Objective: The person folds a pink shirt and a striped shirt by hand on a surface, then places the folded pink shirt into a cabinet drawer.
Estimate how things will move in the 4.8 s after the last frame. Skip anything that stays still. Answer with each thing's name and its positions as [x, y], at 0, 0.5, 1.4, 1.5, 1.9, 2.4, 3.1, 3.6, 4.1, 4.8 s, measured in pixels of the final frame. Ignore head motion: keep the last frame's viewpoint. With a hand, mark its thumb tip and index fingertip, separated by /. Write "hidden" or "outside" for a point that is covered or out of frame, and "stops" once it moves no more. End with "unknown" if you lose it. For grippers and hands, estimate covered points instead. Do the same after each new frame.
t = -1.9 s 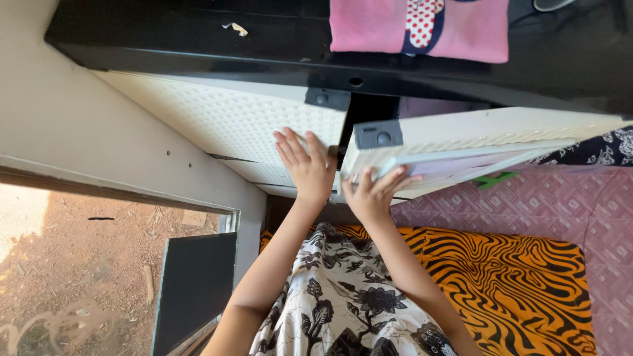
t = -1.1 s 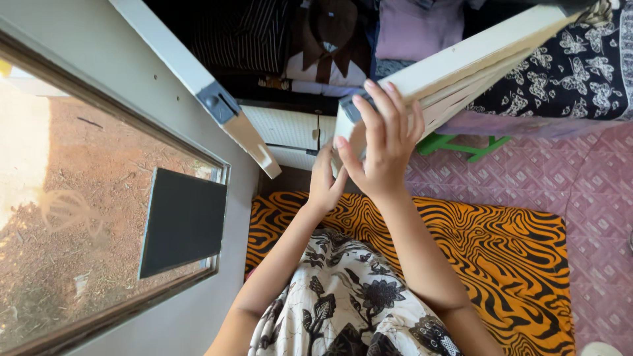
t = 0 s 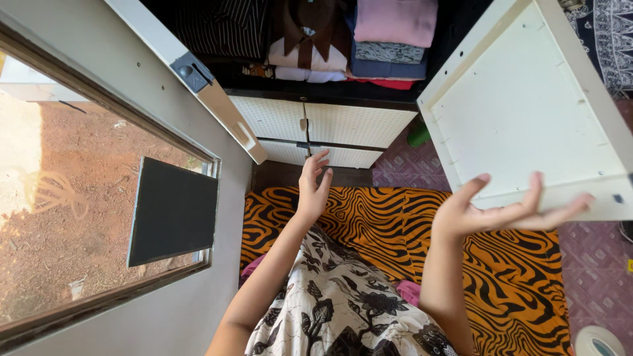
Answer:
pink shirt with navy trim: outside outside outside outside [387, 12] [343, 117] [391, 57] [383, 61] [374, 92] [340, 122]
left hand: [331, 171]/[327, 151] [279, 124]/[239, 99] outside outside outside [285, 45]/[328, 50] [360, 14]/[353, 2] [359, 25]/[356, 16] [336, 68]/[348, 58] [283, 110]/[297, 98]
right hand: [492, 173]/[547, 177] [358, 29]/[366, 8] outside outside outside [350, 73]/[364, 35] [415, 19]/outside [417, 30]/[416, 24] [410, 65]/[398, 54] [357, 110]/[346, 95]

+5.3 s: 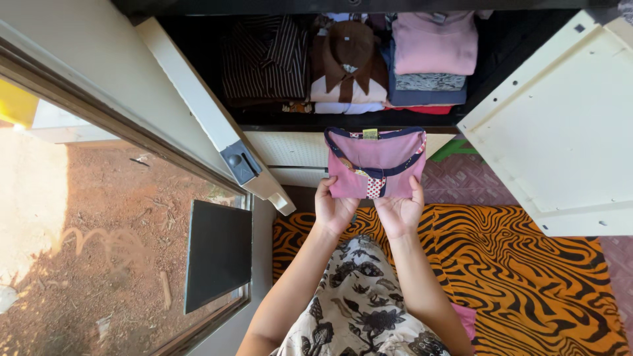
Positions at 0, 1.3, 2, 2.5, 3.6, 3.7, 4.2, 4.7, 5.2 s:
pink shirt with navy trim: [375, 164] [447, 175] [428, 146] [441, 36] [438, 37] [440, 37] [436, 59] stops
cream cabinet door with framed panel: [559, 129] [559, 129] [559, 129] [559, 129] [559, 129] [559, 129] [559, 129] [559, 129] [527, 170]
left hand: [333, 178]/[345, 163] [408, 187]/[420, 172] [396, 151]/[398, 140] [412, 35]/[406, 30] [425, 83]/[423, 54] [424, 87]/[424, 58] [406, 166]/[396, 137] [370, 214]/[359, 193] [342, 234]/[296, 241]
right hand: [413, 178]/[398, 159] [493, 189]/[472, 168] [460, 159]/[461, 140] [468, 47]/[481, 32] [454, 72]/[466, 49] [454, 76]/[470, 52] [530, 130]/[564, 100] outside outside

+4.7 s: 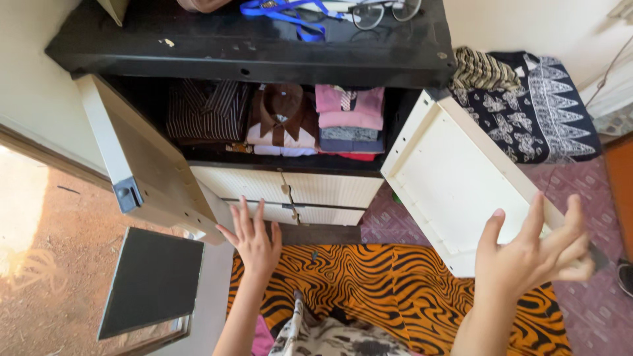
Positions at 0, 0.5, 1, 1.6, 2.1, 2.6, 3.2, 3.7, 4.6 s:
cream cabinet door with framed panel: [465, 183] [430, 190] [369, 161] [365, 128] [358, 124] [344, 117] stops
cream woven-pattern cabinet door: [148, 163] [148, 163] [148, 163] [190, 134] [194, 132] [182, 125] stops
left hand: [273, 221]/[261, 202] [237, 234]/[191, 236] [186, 246]/[152, 254] [237, 165]/[220, 149] [273, 151]/[247, 121] [277, 146]/[245, 118] [337, 111]/[308, 86] [390, 138]/[370, 112] [424, 172]/[417, 143]
right hand: [504, 220]/[529, 207] [486, 247]/[483, 243] [330, 215]/[330, 180] [278, 125]/[294, 84] [277, 119]/[292, 86] [282, 128]/[297, 95] [409, 103]/[456, 83] [416, 117]/[426, 97] [447, 167]/[457, 135]

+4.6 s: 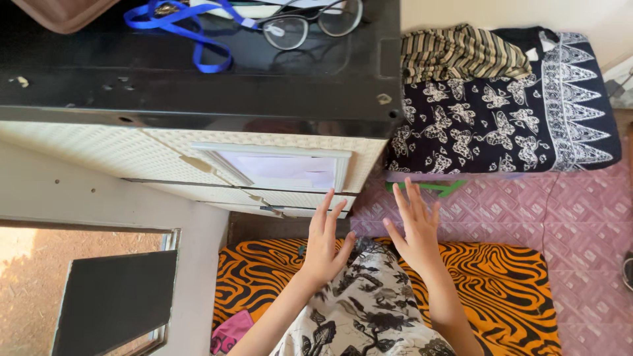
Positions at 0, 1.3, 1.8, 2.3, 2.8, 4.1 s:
left hand: [351, 234]/[341, 201] [506, 170]/[504, 146] [469, 128]/[468, 110] [450, 104]/[444, 82] [444, 103]/[438, 81] [442, 104]/[435, 85]
right hand: [386, 221]/[397, 186] [549, 170]/[560, 140] [512, 139]/[522, 114] [491, 109]/[499, 92] [488, 104]/[496, 88] [476, 87]/[484, 72]

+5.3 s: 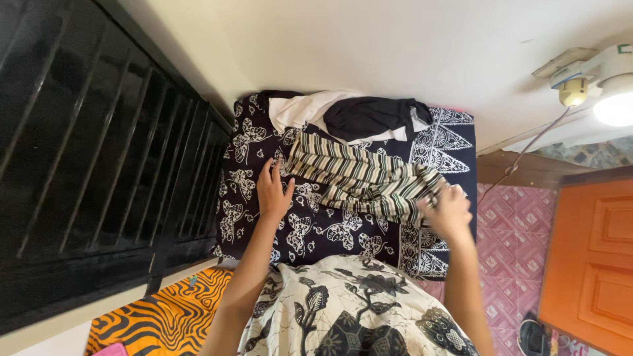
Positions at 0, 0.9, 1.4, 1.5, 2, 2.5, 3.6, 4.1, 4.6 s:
striped shirt: [364, 180] [350, 182] [342, 188] [334, 189] [344, 188] [343, 196] [342, 209] [339, 220] [337, 217]
left hand: [292, 180]/[277, 161] [358, 206]/[359, 190] [297, 173]/[304, 165] [282, 167]/[294, 163] [350, 220]/[355, 195] [287, 190]/[286, 156] [230, 199]/[224, 174] [264, 208]/[259, 202] [246, 194]/[231, 193]
right hand: [418, 204]/[442, 184] [380, 199]/[368, 197] [390, 234]/[380, 225] [388, 244]/[378, 234] [360, 223]/[356, 216] [441, 227]/[432, 224] [453, 197]/[458, 191] [383, 207]/[394, 191] [418, 219]/[425, 215]

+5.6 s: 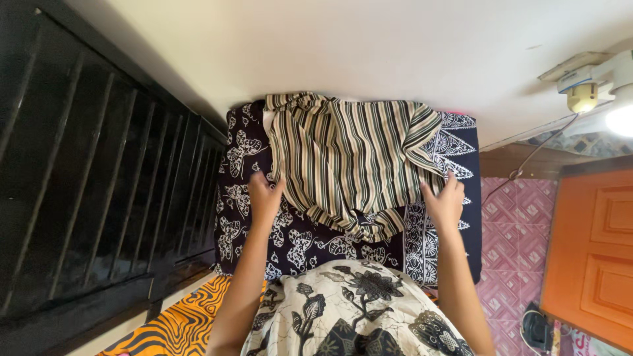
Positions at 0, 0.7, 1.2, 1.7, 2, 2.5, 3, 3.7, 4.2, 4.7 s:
striped shirt: [348, 160] [356, 144] [360, 159] [349, 179] [345, 201] [339, 205] [335, 219] [328, 199] [349, 176] [346, 162]
left hand: [284, 177]/[262, 173] [208, 161]/[216, 160] [299, 190]/[285, 188] [255, 202]/[236, 191] [258, 212]/[248, 212] [295, 144]/[290, 114] [308, 196]/[308, 181] [246, 146]/[247, 138] [262, 58]/[269, 61] [254, 152]/[244, 147]
right hand: [422, 185]/[451, 171] [485, 178]/[490, 176] [453, 209]/[456, 205] [460, 252]/[463, 228] [445, 227]/[452, 218] [396, 160]/[413, 148] [402, 189]/[424, 187] [424, 159]/[424, 161] [452, 114]/[454, 116] [433, 179]/[446, 171]

